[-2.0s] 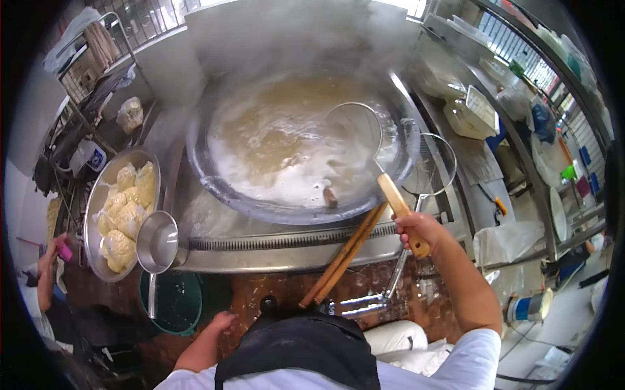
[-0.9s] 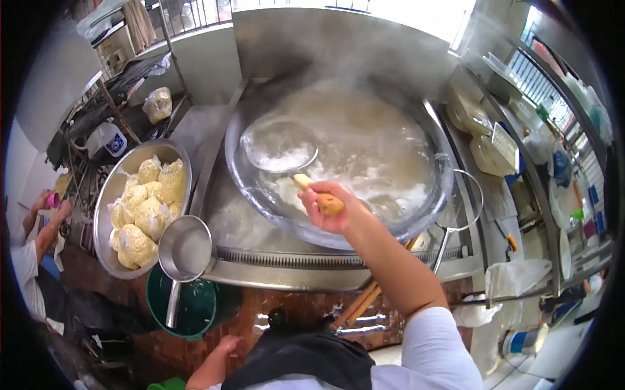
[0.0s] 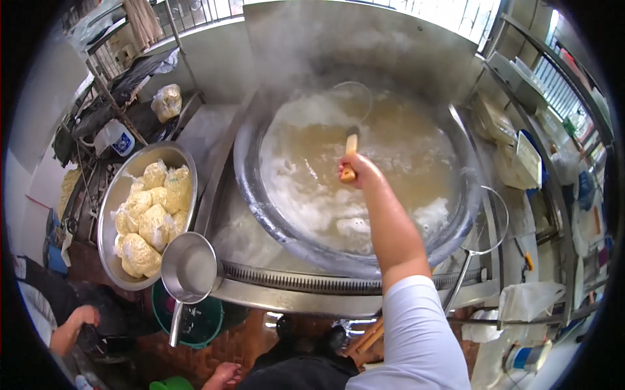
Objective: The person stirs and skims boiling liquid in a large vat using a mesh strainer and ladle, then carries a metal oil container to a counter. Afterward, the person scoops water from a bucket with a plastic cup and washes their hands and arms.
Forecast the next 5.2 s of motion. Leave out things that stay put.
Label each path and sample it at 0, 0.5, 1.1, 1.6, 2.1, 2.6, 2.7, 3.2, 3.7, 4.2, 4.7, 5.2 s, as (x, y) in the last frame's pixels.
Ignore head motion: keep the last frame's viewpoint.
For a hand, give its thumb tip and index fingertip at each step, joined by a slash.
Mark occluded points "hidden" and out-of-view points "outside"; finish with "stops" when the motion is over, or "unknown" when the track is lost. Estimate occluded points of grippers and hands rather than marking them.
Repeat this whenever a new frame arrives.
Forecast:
mesh strainer with wooden handle: (353, 122) (322, 159) (429, 197) (384, 239) (331, 265) (274, 290) (268, 292) (258, 303) (265, 308) (273, 311) (270, 318) (408, 314)
steel saucepan-style ladle: (188, 269) (188, 269) (188, 269) (188, 261) (189, 274) (144, 251) (144, 237) (178, 218) (198, 212) (181, 212) (176, 205) (165, 244)
left hand: (238, 370)/(241, 367) (243, 355)/(242, 358) (253, 355)/(254, 356) (179, 304)/(169, 297) (199, 320)/(200, 312) (151, 314)/(151, 302) (148, 301)/(147, 289) (166, 275)/(166, 265) (175, 270)/(178, 255) (155, 268)/(156, 247) (155, 266)/(153, 245) (180, 316)/(178, 300)
right hand: (340, 159)/(342, 160) (354, 218)/(350, 215) (461, 292)/(450, 276) (416, 327)/(411, 314) (401, 381)/(395, 354) (363, 373)/(360, 346) (360, 376)/(355, 350) (346, 389)/(341, 364) outside/(348, 369) outside/(351, 371) outside/(349, 379) outside

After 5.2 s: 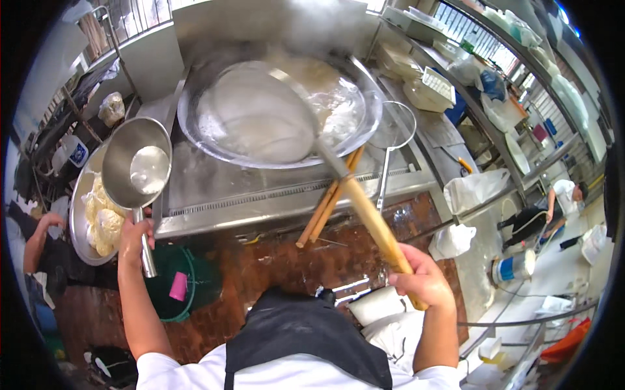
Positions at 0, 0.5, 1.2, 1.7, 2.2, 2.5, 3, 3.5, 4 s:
mesh strainer with wooden handle: (317, 146) (424, 147) (399, 152) (394, 153) stops
steel saucepan-style ladle: (137, 164) (208, 203) (182, 275) (160, 296) (170, 285) (180, 280) (166, 268) (162, 202) (163, 161)
left hand: (150, 221)/(147, 212) (222, 262)/(215, 253) (209, 309)/(204, 310) (171, 310)/(175, 311) (178, 295)/(180, 299) (196, 298)/(194, 301) (185, 305)/(183, 300) (161, 236)/(167, 229) (154, 165)/(156, 171)
right hand: (392, 280)/(387, 249) (397, 202)/(402, 197) (355, 201)/(371, 191) (384, 233)/(394, 225) (352, 320)/(354, 317) (353, 320)/(356, 318) (352, 295)/(353, 293) (377, 292)/(377, 292) (360, 306)/(360, 306)

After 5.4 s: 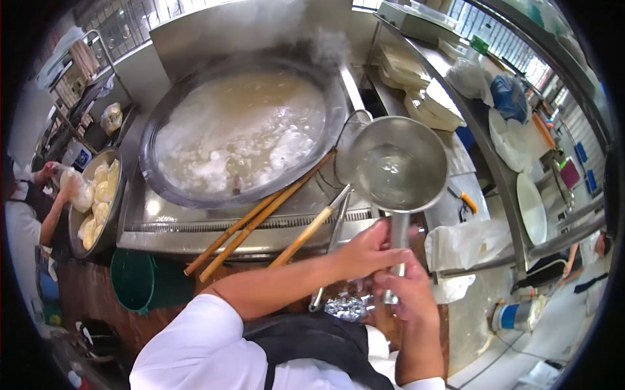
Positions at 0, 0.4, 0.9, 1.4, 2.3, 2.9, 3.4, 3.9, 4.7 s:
steel saucepan-style ladle: (395, 166) (430, 137) (424, 133) (358, 124) (351, 120) (351, 149) (423, 179) (342, 192) (335, 174)
wire skimmer with metal handle: (342, 214) (342, 214) (342, 214) (342, 214) (342, 214) (342, 214) (352, 209) (348, 235) (348, 235)
left hand: (403, 252)/(405, 226) (390, 147)/(391, 150) (398, 165)/(398, 169) (363, 189)/(357, 178) (321, 183)/(314, 170) (377, 202)/(369, 198) (337, 265)/(333, 255) (282, 253)/(267, 233) (243, 262)/(238, 249)
right hand: (378, 277)/(384, 251) (432, 229)/(436, 214) (429, 203)/(424, 188) (378, 196)/(366, 195) (353, 166)/(346, 161) (366, 221)/(358, 210) (408, 260)/(409, 241) (361, 285)/(357, 259) (292, 236)/(296, 239)

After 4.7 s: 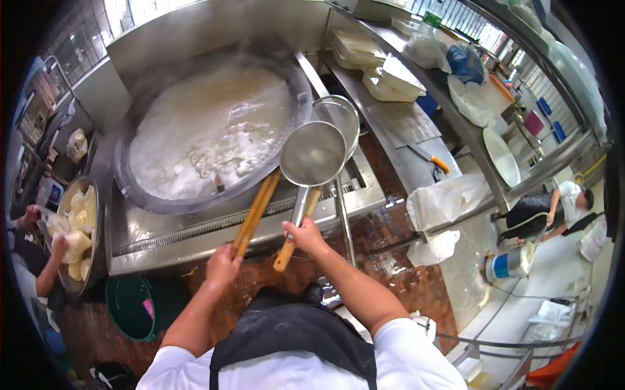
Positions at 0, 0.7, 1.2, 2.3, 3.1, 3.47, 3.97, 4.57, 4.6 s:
steel saucepan-style ladle: (312, 155) (312, 168) (312, 168) (312, 169) (316, 155) (317, 156) (337, 190) stops
pair of long wooden sticks: (254, 216) (256, 242) (274, 276) stops
left hand: (241, 259)/(233, 247) (260, 260)/(259, 256) (244, 246)/(241, 235) (266, 197)/(261, 174) (293, 166)/(284, 163) (288, 158)/(283, 161) (376, 265)/(388, 255) (368, 389)/(378, 386) outside/(374, 388)
right hand: (284, 221)/(288, 224) (291, 228)/(291, 229) (347, 301)/(341, 297) (338, 362)/(338, 362) (331, 361)/(333, 362) (330, 368)/(332, 369) (324, 367)/(327, 369) outside outside

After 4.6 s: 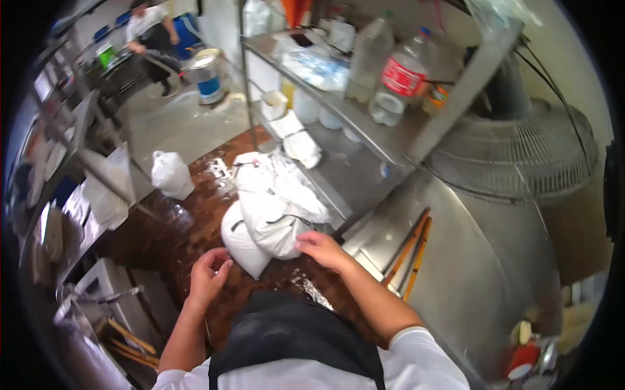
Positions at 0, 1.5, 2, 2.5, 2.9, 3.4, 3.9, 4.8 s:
left hand: (228, 264)/(225, 254) (344, 301)/(348, 288) (326, 292)/(330, 278) (377, 314)/(385, 305) (426, 357)/(429, 350) (478, 375)/(480, 371) outside/(491, 388) (501, 384)/(499, 377)
right hand: (295, 249)/(295, 243) (375, 331)/(373, 317) (358, 319)/(358, 307) (400, 352)/(402, 340) (469, 388)/(467, 381) outside outside outside

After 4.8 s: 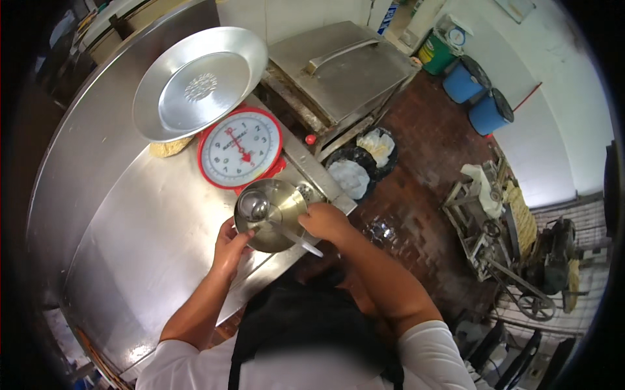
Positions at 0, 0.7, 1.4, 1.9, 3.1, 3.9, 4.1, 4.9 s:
small steel bowl with ladle: (270, 214) (358, 172) (256, 214) (285, 201) (285, 201) (285, 201) (285, 201) hidden
blue-labelled metal oil tin: (390, 14) (390, 14) (390, 14) (390, 14) (390, 14) (376, 8) (375, 10) (402, 2)
left hand: (252, 231)/(243, 219) (341, 189)/(331, 174) (240, 238)/(240, 236) (398, 114)/(389, 98) (436, 57)/(429, 56) (407, 29)/(398, 30) (406, 35)/(398, 37) (414, 31)/(406, 33)
right hand: (304, 218)/(313, 218) (449, 198)/(445, 202) (444, 179)/(442, 182) (473, 142)/(469, 146) (441, 56)/(440, 58) outside outside outside

